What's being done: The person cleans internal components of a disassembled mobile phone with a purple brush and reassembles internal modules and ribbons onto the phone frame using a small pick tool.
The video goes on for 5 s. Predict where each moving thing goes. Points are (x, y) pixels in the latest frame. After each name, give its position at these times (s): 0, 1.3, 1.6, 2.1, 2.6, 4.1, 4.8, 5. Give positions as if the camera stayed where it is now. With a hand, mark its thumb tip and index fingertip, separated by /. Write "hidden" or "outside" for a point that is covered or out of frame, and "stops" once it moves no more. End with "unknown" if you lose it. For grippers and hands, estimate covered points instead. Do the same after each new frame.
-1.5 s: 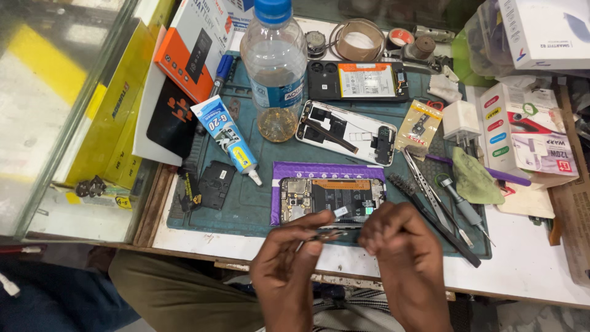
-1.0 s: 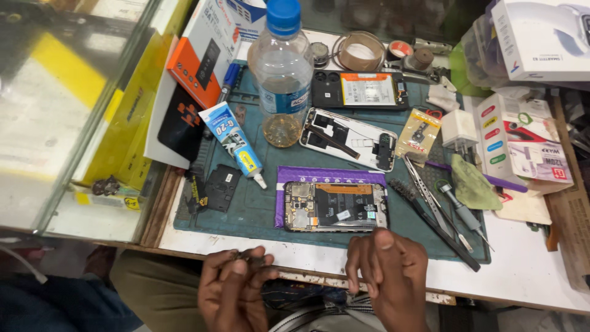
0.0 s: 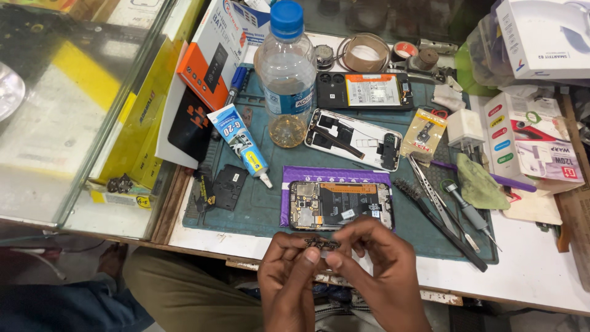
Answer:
small phone circuit board: (322, 244) (369, 243) (394, 231) (384, 229) (381, 234) (387, 233) (391, 219) (398, 218)
clear solvent bottle with white cap: (6, 92) (17, 136) (226, 277) (365, 273) (368, 276) (382, 281) (381, 280) (392, 288)
left hand: (311, 249)/(306, 245) outside/(2, 75) (238, 241)/(187, 188) (367, 289)/(377, 215) (371, 288)/(374, 212) (380, 291)/(387, 220) (376, 288)/(388, 224) (381, 293)/(396, 223)
right hand: (331, 261)/(338, 242) (377, 240)/(372, 228) (399, 233)/(393, 207) (395, 232)/(385, 206) (388, 236)/(378, 210) (397, 233)/(389, 212) (399, 227)/(389, 203) (404, 228)/(397, 205)

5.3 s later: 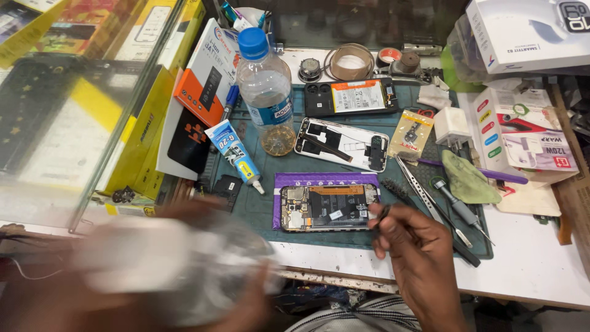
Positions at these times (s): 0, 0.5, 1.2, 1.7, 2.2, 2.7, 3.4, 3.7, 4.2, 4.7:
small phone circuit board: (380, 219) (362, 212) (336, 237) (319, 240) (297, 244) (295, 234) (282, 237) (272, 244) (258, 245) (256, 248)
clear solvent bottle with white cap: (189, 267) (81, 136) hidden hidden (14, 157) stops
purple toothbrush: (475, 172) (475, 172) (475, 172) (475, 172) (459, 162) (474, 116) (356, 235) (348, 241) (331, 261) (321, 271)
light green cloth: (468, 181) (468, 181) (468, 181) (468, 181) (450, 172) (429, 162) (418, 211) stops
left hand: (242, 225)/(178, 173) (170, 191)/(119, 160) (347, 251)/(333, 220) (290, 217)/(304, 204) (251, 208)/(303, 173) (246, 206)/(297, 174) (226, 211)/(290, 170) (211, 224)/(277, 177) (184, 240)/(257, 184) (180, 243)/(256, 185)
right hand: (387, 222)/(377, 213) (367, 230)/(365, 215) (347, 241)/(347, 243) (388, 204)/(379, 194) (412, 165)/(415, 154) (464, 115)/(453, 119) (334, 234)/(331, 235) (328, 239)/(328, 241) (304, 256)/(306, 260) (292, 272)/(291, 272)

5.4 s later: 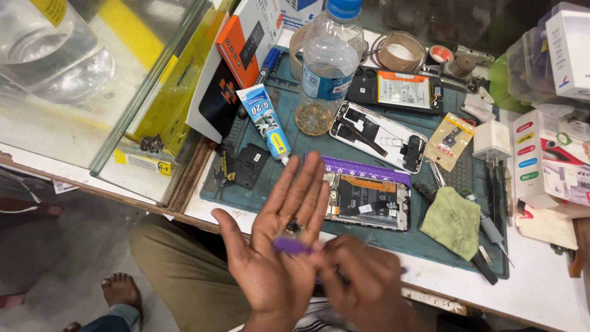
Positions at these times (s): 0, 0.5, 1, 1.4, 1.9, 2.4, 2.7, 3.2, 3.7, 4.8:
small phone circuit board: (292, 228) (293, 225) (285, 255) (288, 244) (284, 258) (307, 255) (319, 254) (340, 252) (335, 246) (317, 245)
purple toothbrush: (339, 257) (344, 228) (333, 249) (332, 260) (343, 275) (373, 272) (381, 269) (395, 265) (381, 277) (377, 269)
left hand: (207, 207)/(297, 158) (229, 213)/(305, 165) (223, 202)/(302, 159) (217, 195)/(293, 152) (226, 213)/(316, 164) (263, 203)/(341, 158) (269, 198)/(350, 157) (280, 196)/(361, 167) (271, 189)/(347, 160) (242, 194)/(327, 146)
right hand: (316, 253)/(328, 259) (308, 234)/(317, 213) (302, 260)/(311, 246) (328, 276)/(299, 250) (340, 283)/(314, 264) (366, 287)/(343, 259) (368, 285)/(349, 255) (365, 279)/(353, 248) (359, 283)/(337, 256) (354, 278)/(338, 248)

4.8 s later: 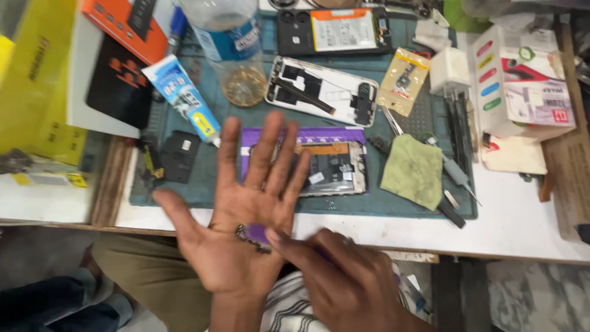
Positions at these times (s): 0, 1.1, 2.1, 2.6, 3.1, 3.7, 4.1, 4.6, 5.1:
small phone circuit board: (251, 239) (250, 250) (288, 207) (304, 225) (309, 228) (266, 218) (271, 215) (268, 210) (292, 211)
purple toothbrush: (318, 255) (326, 273) (356, 210) (338, 218) (342, 221) (325, 234) (330, 238) (328, 238) (348, 234)
left hand: (148, 197)/(241, 118) (135, 201)/(211, 122) (282, 206)/(288, 200) (290, 216)/(296, 211) (293, 219)/(295, 220) (257, 212)/(257, 207) (268, 213)/(268, 211) (265, 212)/(261, 213) (283, 214)/(280, 214)
right hand: (307, 261)/(279, 236) (319, 267)/(297, 262) (349, 210)/(350, 183) (333, 206)/(330, 204) (331, 213)/(330, 208) (316, 224)/(310, 226) (314, 228)/(305, 209) (311, 232)/(307, 221) (334, 229)/(330, 210)

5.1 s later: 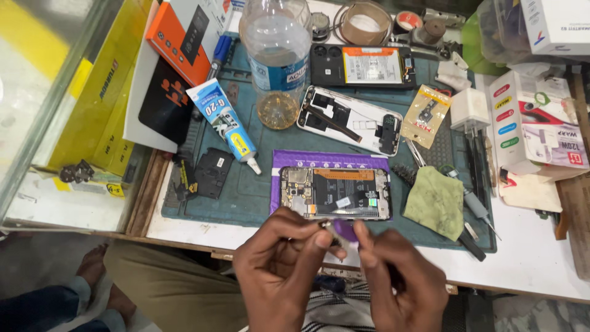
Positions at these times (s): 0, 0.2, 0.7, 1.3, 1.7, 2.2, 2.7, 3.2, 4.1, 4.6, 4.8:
small phone circuit board: (330, 232) (343, 244) (336, 243) (331, 244) (314, 233) (312, 229) (323, 247) (336, 248) (325, 241) (318, 236) (329, 239)
purple toothbrush: (378, 256) (376, 254) (366, 252) (367, 259) (366, 262) (365, 258) (362, 260) (364, 258) (349, 247) (376, 227) (362, 216)
left hand: (321, 235)/(319, 235) (328, 238)/(327, 245) (322, 239)/(317, 240) (320, 244)/(319, 243) (311, 234)/(308, 238) (308, 233)/(306, 234) (310, 239)/(310, 239) (319, 243)/(319, 243) (316, 245)/(315, 239) (311, 236)/(300, 216) (321, 241)/(297, 212)
right hand: (364, 251)/(360, 233) (365, 248)/(363, 235) (354, 248)/(349, 230) (358, 249)/(353, 231) (351, 251)/(342, 232) (348, 247)/(341, 229) (344, 250)/(341, 233) (352, 248)/(347, 232) (343, 242)/(330, 228) (380, 231)/(382, 183) (347, 236)/(335, 222)

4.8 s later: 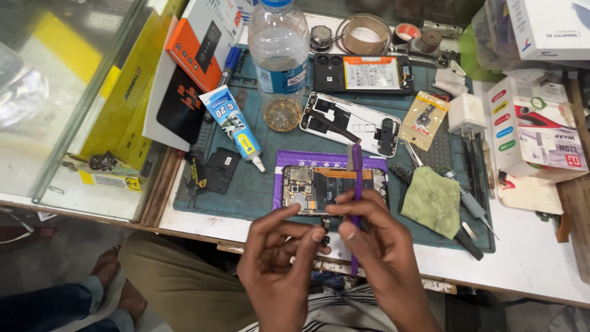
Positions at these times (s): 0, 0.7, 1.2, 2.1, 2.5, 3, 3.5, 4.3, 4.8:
small phone circuit board: (325, 231) (326, 232) (324, 233) (295, 221) (292, 215) (296, 224) (276, 223) (300, 221) (312, 237)
purple toothbrush: (356, 208) (356, 210) (356, 213) (364, 211) (346, 246) (341, 237) (336, 265) (474, 145) (474, 145)
left hand: (318, 234)/(295, 207) (319, 233)/(301, 208) (318, 230)/(322, 209) (226, 214)/(297, 179) (206, 225)/(293, 174) (221, 227)/(296, 179) (211, 226)/(283, 180) (240, 227)/(303, 184) (270, 237)/(313, 184)
right hand: (341, 227)/(331, 215) (339, 224)/(331, 225) (367, 201)/(337, 224) (356, 226)/(357, 235) (342, 234)/(342, 211) (330, 232)/(326, 213) (312, 254)/(310, 246) (312, 249)/(318, 218) (318, 243)/(328, 234)

